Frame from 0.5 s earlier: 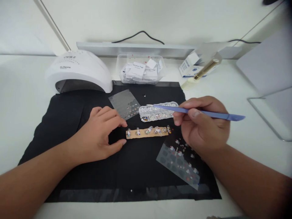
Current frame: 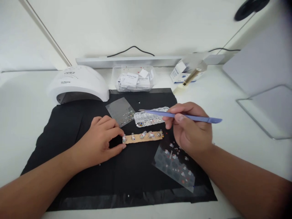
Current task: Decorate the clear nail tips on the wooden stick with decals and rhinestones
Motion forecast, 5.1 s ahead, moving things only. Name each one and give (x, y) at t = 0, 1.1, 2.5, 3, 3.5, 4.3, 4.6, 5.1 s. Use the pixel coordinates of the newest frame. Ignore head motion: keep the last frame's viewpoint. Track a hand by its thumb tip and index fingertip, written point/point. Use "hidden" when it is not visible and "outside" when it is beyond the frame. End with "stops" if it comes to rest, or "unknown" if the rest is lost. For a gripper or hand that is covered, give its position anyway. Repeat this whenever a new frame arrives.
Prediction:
purple tweezers: (180, 116) (179, 122) (175, 110) (173, 108) (178, 114) (180, 114) (178, 113) (175, 112)
wooden stick with nail tips: (143, 137) (140, 138) (135, 137) (134, 137) (133, 137) stops
left hand: (123, 142)/(123, 138) (120, 141)/(120, 139) (117, 140)/(117, 137) (117, 141)/(117, 137) (115, 140)/(115, 137) (112, 140)/(114, 136) stops
right hand: (173, 114)/(173, 113) (171, 119)/(172, 120) (173, 106)/(172, 107) (173, 102)/(170, 105) (177, 110)/(176, 111) (175, 112)/(175, 112) (173, 112)/(173, 110) (170, 109)/(168, 109)

